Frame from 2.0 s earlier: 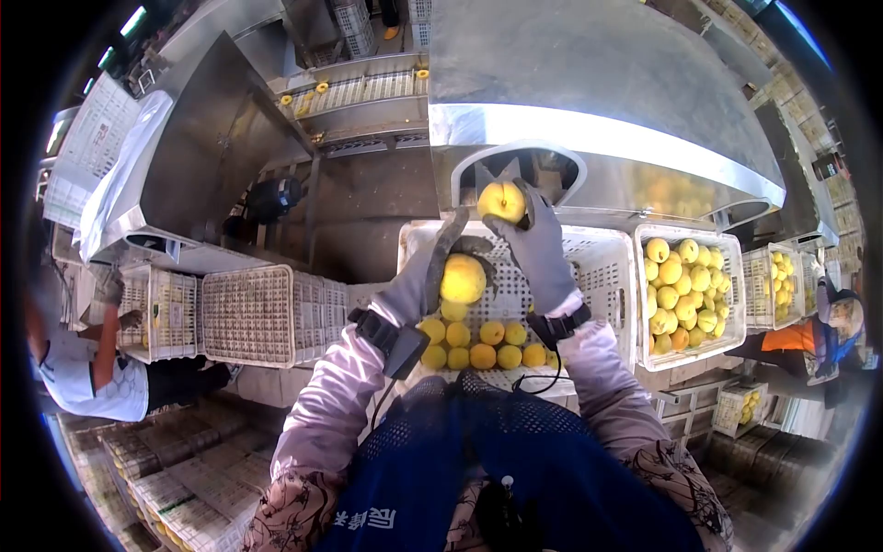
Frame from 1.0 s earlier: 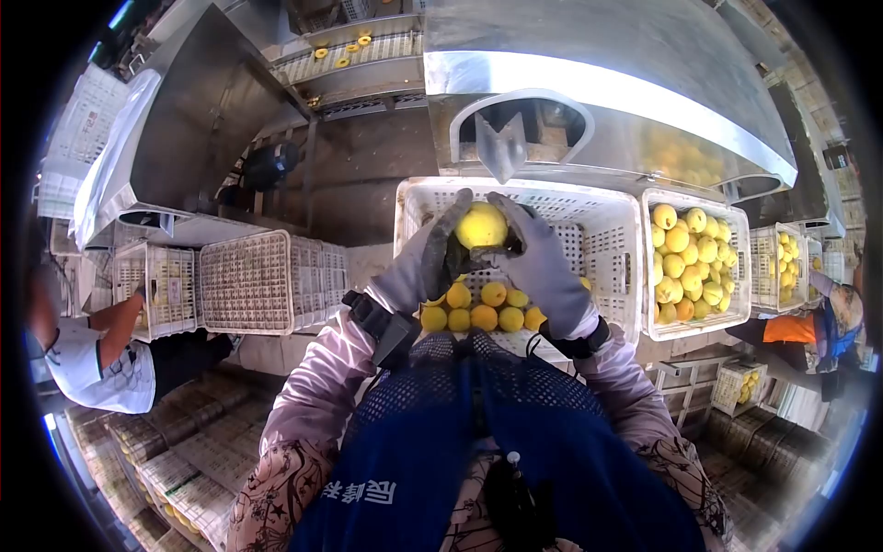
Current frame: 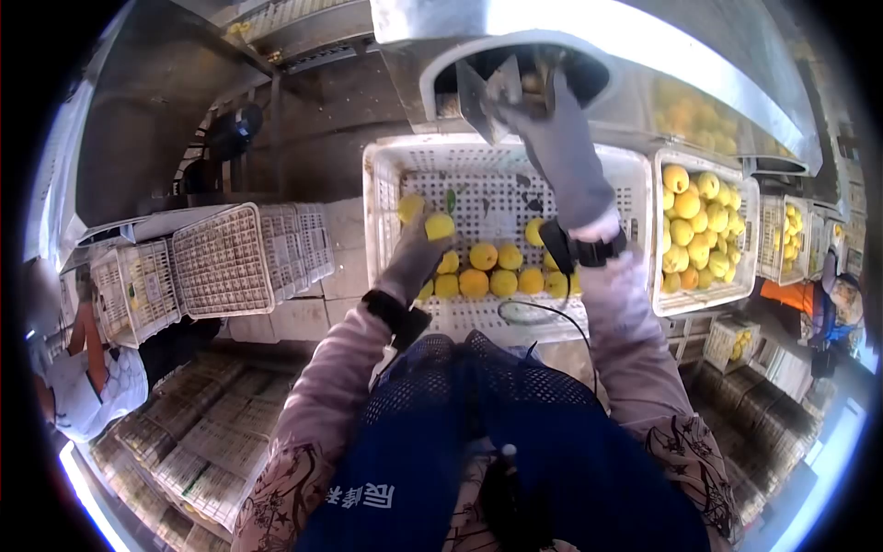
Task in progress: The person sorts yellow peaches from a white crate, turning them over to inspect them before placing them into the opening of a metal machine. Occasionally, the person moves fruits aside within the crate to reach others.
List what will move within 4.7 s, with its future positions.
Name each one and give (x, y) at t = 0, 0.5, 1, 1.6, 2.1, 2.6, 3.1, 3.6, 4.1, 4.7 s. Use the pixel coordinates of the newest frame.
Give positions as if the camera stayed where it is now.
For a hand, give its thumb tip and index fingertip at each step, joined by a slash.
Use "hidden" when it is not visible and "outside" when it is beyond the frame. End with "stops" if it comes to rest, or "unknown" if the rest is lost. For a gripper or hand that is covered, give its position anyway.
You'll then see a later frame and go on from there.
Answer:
yellow peach: (535, 232) (529, 226) (560, 208) (514, 213) (493, 67) hidden hidden hidden hidden hidden
yellow peach: (411, 210) (450, 197) (515, 210) (440, 199) (375, 249) (457, 215) (491, 191) (492, 78) hidden hidden
yellow peach: (439, 226) (468, 224) (488, 244) (402, 256) (348, 299) (407, 279) (448, 254) (407, 251) (442, 207) (497, 112)
left hand: (452, 234)/(437, 206) (479, 228)/(462, 190) (487, 235)/(506, 191) (431, 261)/(415, 172) (316, 294)/(361, 223) (385, 260)/(433, 200) (468, 195)/(472, 159) (411, 223)/(427, 194) (434, 202)/(463, 180) (452, 208)/(461, 190)
right hand: (508, 120)/(526, 92) (522, 231)/(535, 212) (590, 194)/(549, 192) (489, 248)/(512, 167) (470, 71)/(507, 48) (481, 225)/(470, 179) (502, 210)/(511, 132) (469, 91)/(511, 61) (466, 233)/(465, 153) (474, 129)/(519, 88)

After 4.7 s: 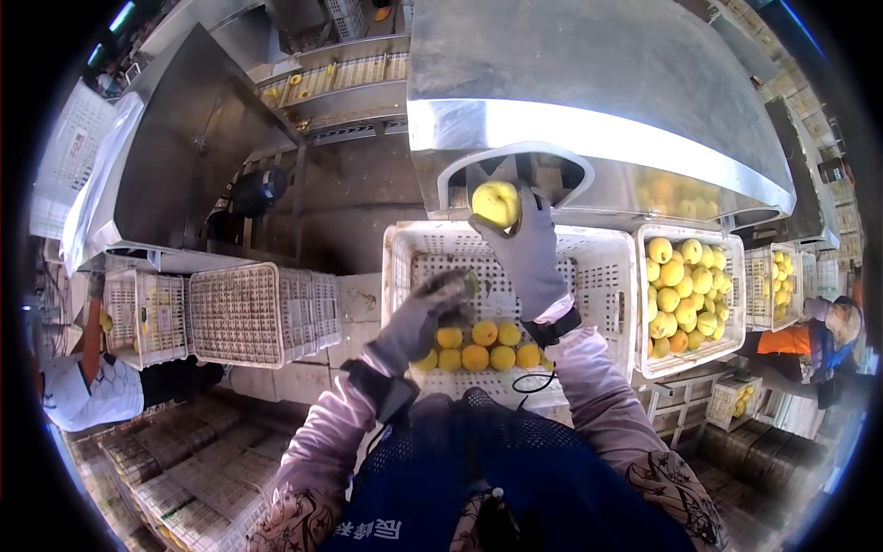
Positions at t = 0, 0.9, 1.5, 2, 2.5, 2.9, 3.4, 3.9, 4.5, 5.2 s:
yellow peach: (509, 333) (548, 321) (530, 318) (547, 313) (497, 333) (513, 218) (498, 160) hidden hidden hidden
yellow peach: hidden hidden (501, 293) (449, 284) (393, 278) (378, 300) (364, 318) (401, 282) (406, 271) (435, 285)
yellow peach: (484, 333) (513, 332) (506, 318) (494, 300) (443, 297) (426, 311) (407, 324) (450, 304) (492, 236) hidden
yellow peach: hidden hidden (492, 321) (450, 331) (403, 336) (390, 352) (377, 366) (397, 341) (407, 332) (418, 336)
left hand: (457, 284)/(465, 270) (505, 348)/(515, 320) (505, 288)/(502, 292) (451, 295)/(470, 278) (363, 282)/(421, 261) (336, 304)/(406, 282) (328, 319)/(391, 303) (362, 274)/(421, 271) (362, 269)/(424, 255) (401, 275)/(436, 273)
right hand: (477, 219)/(514, 183) (543, 329)/(565, 312) (520, 324)/(531, 319) (557, 307)/(533, 294) (515, 333)/(494, 292) (489, 235)/(517, 183) (470, 165)/(510, 142) (460, 315)/(464, 258) (478, 253)/(503, 199) (435, 319)/(444, 251)

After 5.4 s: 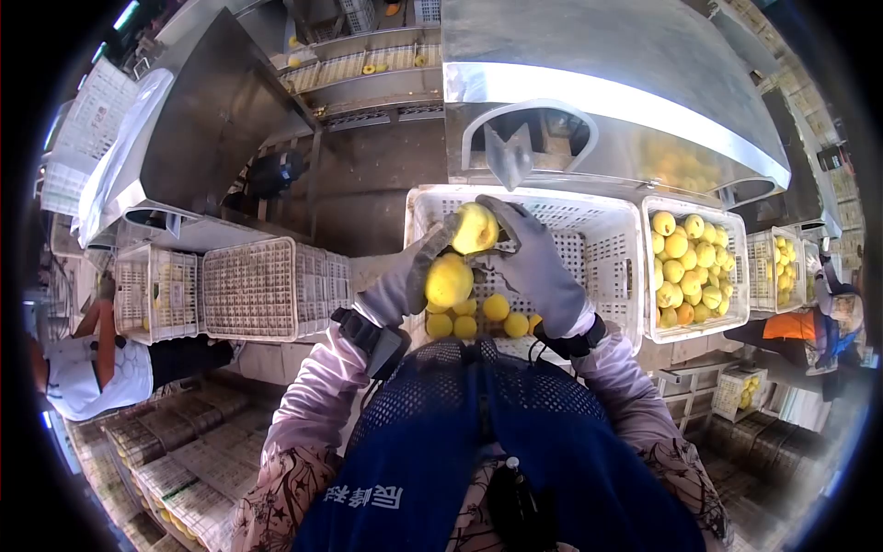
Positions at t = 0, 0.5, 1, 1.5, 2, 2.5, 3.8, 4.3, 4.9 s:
yellow peach: (473, 228) (513, 164) hidden hidden hidden hidden hidden hidden hidden
yellow peach: (448, 280) (469, 258) (434, 262) (501, 229) (508, 178) (513, 163) hidden hidden hidden
yellow peach: (539, 324) (539, 324) (539, 324) (539, 324) (539, 324) (539, 324) (558, 253) (543, 226) (502, 222)
yellow peach: (495, 308) (495, 308) (495, 308) (495, 308) (495, 308) (495, 308) (522, 271) (489, 212) (441, 206)
orange-yellow peach: hidden hidden hidden hidden hidden hidden (502, 283) (494, 253) (442, 262)
yellow peach: (516, 324) (516, 324) (516, 324) (516, 324) (516, 324) (516, 324) (539, 248) (535, 260) (531, 278)
left hand: (444, 227)/(470, 226) (463, 205)/(492, 212) (445, 252)/(446, 226) (489, 216)/(499, 205) (450, 189)/(480, 202) (493, 198)/(493, 178) (525, 270)/(520, 264) (465, 208)/(502, 204) (472, 268)/(454, 204)
right hand: (476, 253)/(487, 188) (499, 173)/(523, 148) (501, 141)/(525, 129) (503, 247)/(516, 192) (501, 199)/(519, 154) (506, 182)/(529, 142) (563, 241)/(548, 249) (566, 216)/(535, 212) (504, 257)/(522, 178)

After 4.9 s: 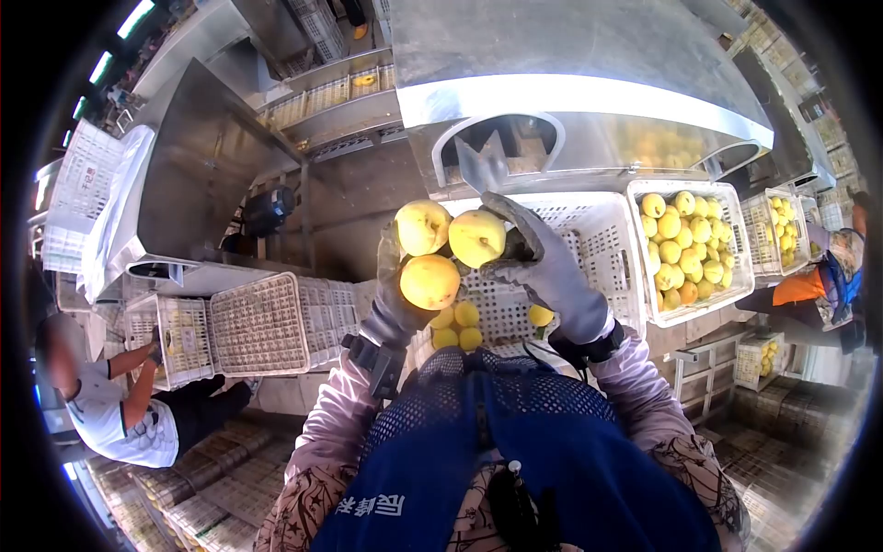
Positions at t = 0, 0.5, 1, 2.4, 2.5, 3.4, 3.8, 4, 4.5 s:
yellow peach: (476, 237) (499, 250) (494, 172) hidden hidden hidden hidden hidden hidden
yellow peach: (422, 228) (424, 211) (404, 207) (489, 168) (483, 164) hidden hidden hidden hidden
orange-yellow peach: (429, 282) (434, 264) (418, 252) (435, 275) (433, 287) (490, 230) (487, 174) (482, 148) hidden
yellow peach: (541, 315) (541, 315) (541, 315) (541, 315) (541, 315) (541, 315) (541, 315) (541, 315) (524, 287)
left hand: (460, 283)/(432, 225) (386, 208)/(438, 199) (371, 203)/(413, 193) (403, 212)/(464, 251) (406, 225)/(460, 269) (480, 229)/(480, 198) (451, 242)/(452, 232) (466, 288)/(460, 278) (483, 318)/(466, 299)
right hand: (486, 269)/(493, 189) (510, 267)/(496, 220) (483, 186)/(512, 146) (472, 184)/(503, 150) (467, 177)/(500, 149) (485, 258)/(500, 196) (472, 188)/(499, 150) (464, 158)/(493, 128) (516, 305)/(529, 281)

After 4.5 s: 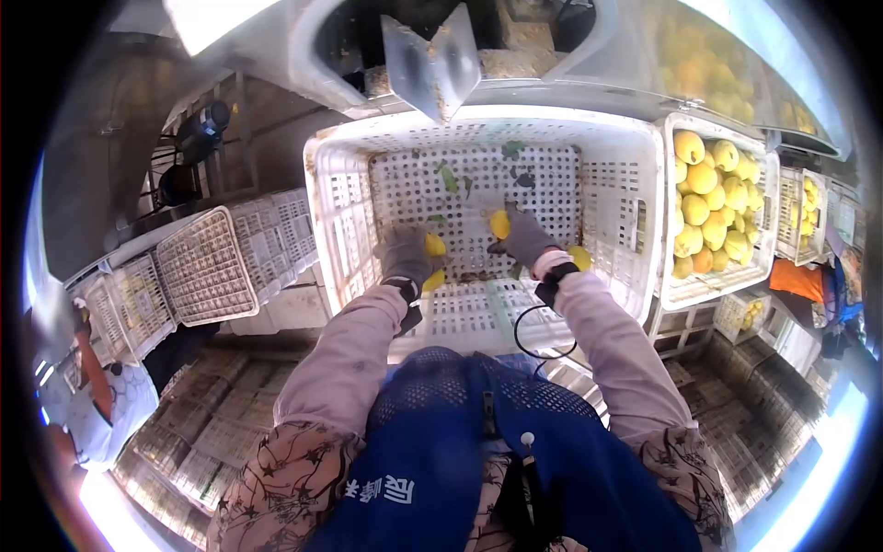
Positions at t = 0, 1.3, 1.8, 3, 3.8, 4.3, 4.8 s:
yellow peach: (501, 224) (437, 244) (424, 53) hidden hidden hidden hidden
yellow peach: (433, 246) (346, 204) (286, 237) (416, 34) hidden hidden hidden
yellow peach: hidden (369, 301) (312, 305) (339, 335) (391, 236) (414, 56) hidden
left hand: (445, 255)/(425, 228) (308, 189)/(381, 165) (246, 222)/(329, 212) (304, 258)/(381, 269) (337, 160)/(441, 169) (428, 223)/(416, 198) (454, 286)/(435, 263)
right hand: (488, 241)/(508, 207) (410, 283)/(445, 145) (390, 76)/(453, 31) (391, 44)/(448, 2) (420, 237)/(457, 147) (405, 92)/(459, 33) (553, 225)/(570, 203)

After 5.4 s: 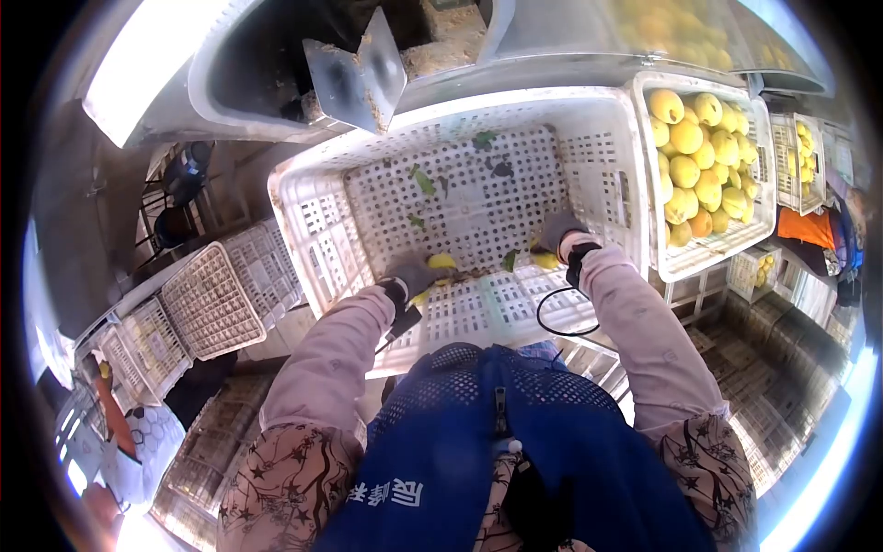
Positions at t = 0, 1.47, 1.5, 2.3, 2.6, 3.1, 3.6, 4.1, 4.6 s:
yellow peach: (546, 257) (340, 285) (336, 235) hidden hidden hidden hidden hidden hidden
yellow peach: (441, 264) (264, 242) (260, 250) (299, 242) (308, 260) (365, 132) hidden hidden hidden
yellow peach: (418, 295) (273, 395) (269, 394) (281, 375) (270, 431) (261, 372) (259, 326) (267, 312) (297, 131)
left hand: (454, 269)/(433, 263) (301, 326)/(285, 221) (276, 323)/(285, 224) (241, 245)/(327, 227) (286, 340)/(305, 243) (294, 278)/(277, 216) (285, 274)/(301, 232) (267, 221)/(334, 201) (303, 225)/(332, 193)
right hand: (528, 240)/(545, 225) (367, 256)/(389, 106) (353, 220)/(403, 83) (283, 326)/(272, 207) (357, 305)/(274, 199) (333, 202)/(369, 76) (322, 107)/(370, 2) (361, 276)/(360, 160) (347, 126)/(381, 52)

